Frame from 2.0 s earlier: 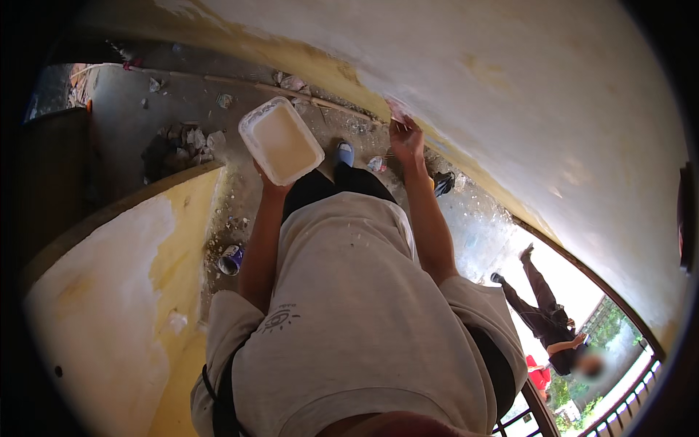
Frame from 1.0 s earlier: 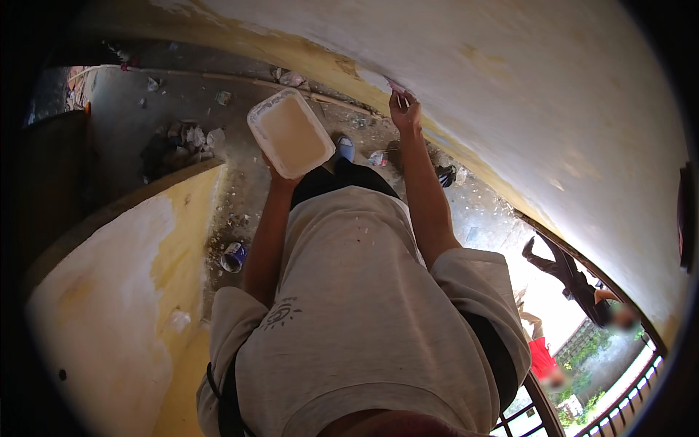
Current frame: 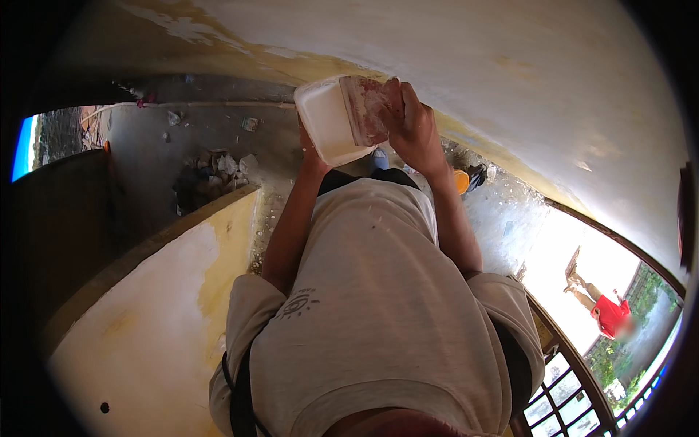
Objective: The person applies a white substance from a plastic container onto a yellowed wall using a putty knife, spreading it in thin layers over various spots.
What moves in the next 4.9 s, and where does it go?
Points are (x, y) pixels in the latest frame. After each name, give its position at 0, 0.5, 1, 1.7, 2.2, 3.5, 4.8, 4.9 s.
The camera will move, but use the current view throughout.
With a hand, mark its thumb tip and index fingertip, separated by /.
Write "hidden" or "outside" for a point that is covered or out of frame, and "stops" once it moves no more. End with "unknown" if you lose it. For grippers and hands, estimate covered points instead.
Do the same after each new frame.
white rectangular plastic container: (331, 121) (295, 94) (283, 98) (291, 108) (279, 106) stops
red putty knife: (369, 109) (296, 88) (279, 98) (368, 120) (457, 113) (399, 98) (357, 56) (353, 60)
left hand: (303, 115)/(335, 101) (279, 83)/(312, 74) (272, 84)/(299, 78) (282, 96)/(311, 96) (275, 88)/(307, 94) stops
right hand: (387, 109)/(391, 96) (308, 86)/(314, 68) (285, 99)/(297, 87) (371, 139)/(381, 131) (443, 113)/(446, 112) (386, 102)/(394, 99) (354, 73)/(371, 63) (342, 77)/(356, 65)

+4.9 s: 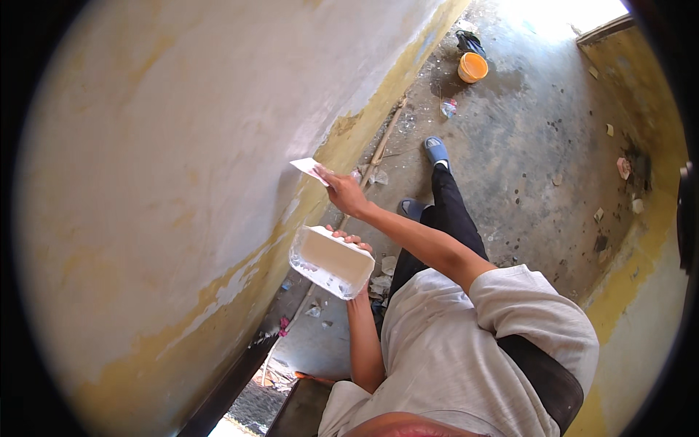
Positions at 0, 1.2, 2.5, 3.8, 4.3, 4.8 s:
white rectangular plastic container: (332, 262) (332, 264) (334, 244) (379, 186) (344, 225) (335, 228)
red putty knife: (310, 169) (393, 79) (318, 248) (436, 79) (384, 48) (397, 100)
left hand: (312, 259)/(329, 230) (315, 259)/(330, 235) (308, 245)/(316, 210) (364, 176)/(385, 155) (329, 214)/(350, 194) (316, 221)/(339, 197)
right hand: (328, 184)/(317, 167) (396, 91)/(395, 89) (330, 251)/(326, 240) (446, 92)/(445, 77) (385, 66)/(386, 55) (395, 104)/(397, 100)

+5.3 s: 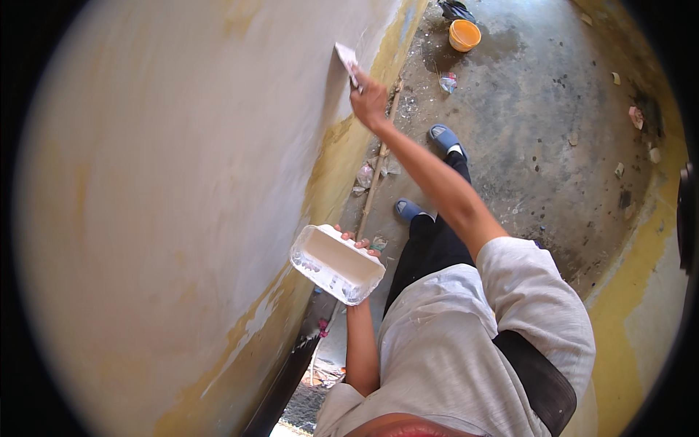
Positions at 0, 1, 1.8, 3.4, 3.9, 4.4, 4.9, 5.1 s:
red putty knife: (348, 61) (390, 1) (379, 112) (392, 7) (327, 197) (426, 21) outside outside
right hand: (356, 85)/(353, 64) (399, 14)/(395, 5) (386, 131)/(385, 115) (402, 22)/(401, 14) (345, 208)/(335, 192) (428, 36)/(428, 30) outside outside

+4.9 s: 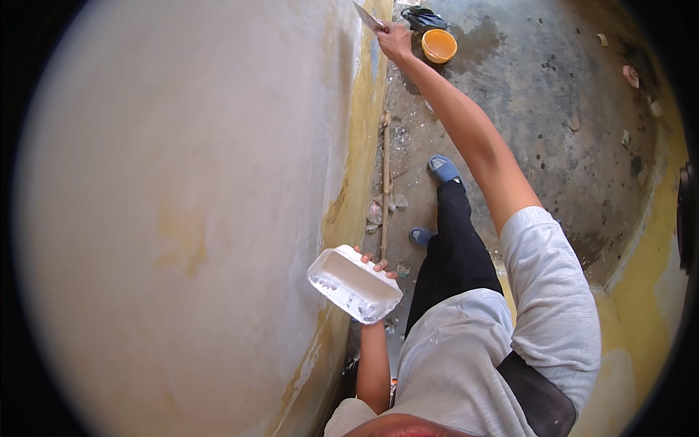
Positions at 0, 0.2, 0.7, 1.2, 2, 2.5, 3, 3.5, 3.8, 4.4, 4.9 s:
red putty knife: (369, 19) (356, 22) (329, 201) (375, 81) (341, 211) (347, 36) (330, 125) (347, 215) (376, 90) outside (324, 138)
right hand: (377, 29)/(376, 23) (364, 31)/(364, 26) (347, 213)/(335, 200) (377, 89)/(373, 79) (360, 217)/(347, 203) (353, 49)/(352, 44) (338, 146)/(332, 127) (358, 224)/(349, 212) (379, 98)/(376, 86) (357, 5)/(351, 1) (335, 160)/(327, 142)

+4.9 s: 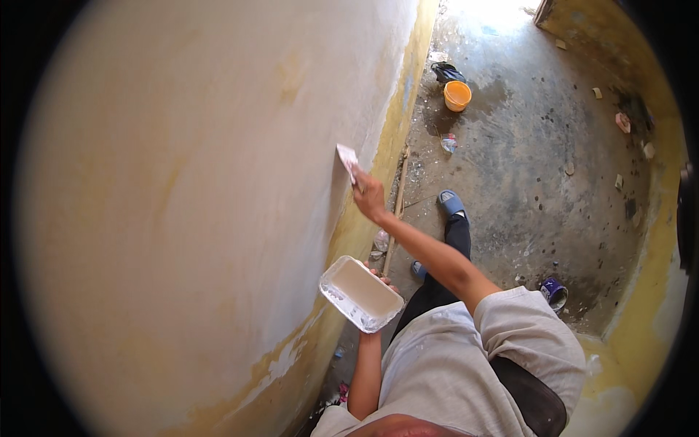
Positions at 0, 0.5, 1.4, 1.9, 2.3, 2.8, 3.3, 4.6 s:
white rectangular plastic container: (362, 294) (362, 285) (360, 291) (359, 286) (359, 284) (357, 276) (371, 326) (365, 320)
red putty knife: (348, 162) (393, 188) (335, 26) (380, 128) (305, 44) (358, 196) (357, 337) (345, 317)
left hand: (350, 285)/(365, 265) (351, 283)/(364, 261) (349, 282)/(361, 259) (345, 281)/(360, 256) (348, 279)/(356, 255) (342, 280)/(348, 256) (350, 330)/(350, 305) (365, 333)/(354, 310)
right hand: (356, 182)/(351, 165) (400, 200)/(397, 192) (349, 44)/(343, 27) (381, 135)/(371, 116) (319, 73)/(309, 52) (380, 201)/(377, 192) (362, 336)/(357, 328) (345, 311)/(339, 305)

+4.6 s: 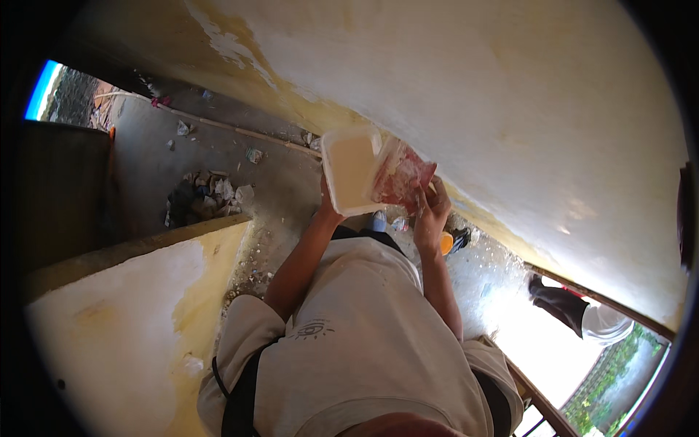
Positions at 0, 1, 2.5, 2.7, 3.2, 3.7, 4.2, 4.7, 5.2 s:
white rectangular plastic container: (353, 169) hidden hidden hidden hidden hidden (219, 131) (234, 132) (230, 138)
red putty knife: (402, 175) (271, 115) (324, 107) (362, 135) (251, 114) (225, 105) (261, 8) (264, 53) (360, 14)
right hand: (418, 184)/(418, 175) (292, 122)/(283, 119) (332, 114)/(327, 107) (363, 143)/(362, 135) (260, 121)/(265, 113) (237, 109)/(238, 106) (287, 26)/(278, 19) (283, 48)/(270, 42) (361, 52)/(351, 33)

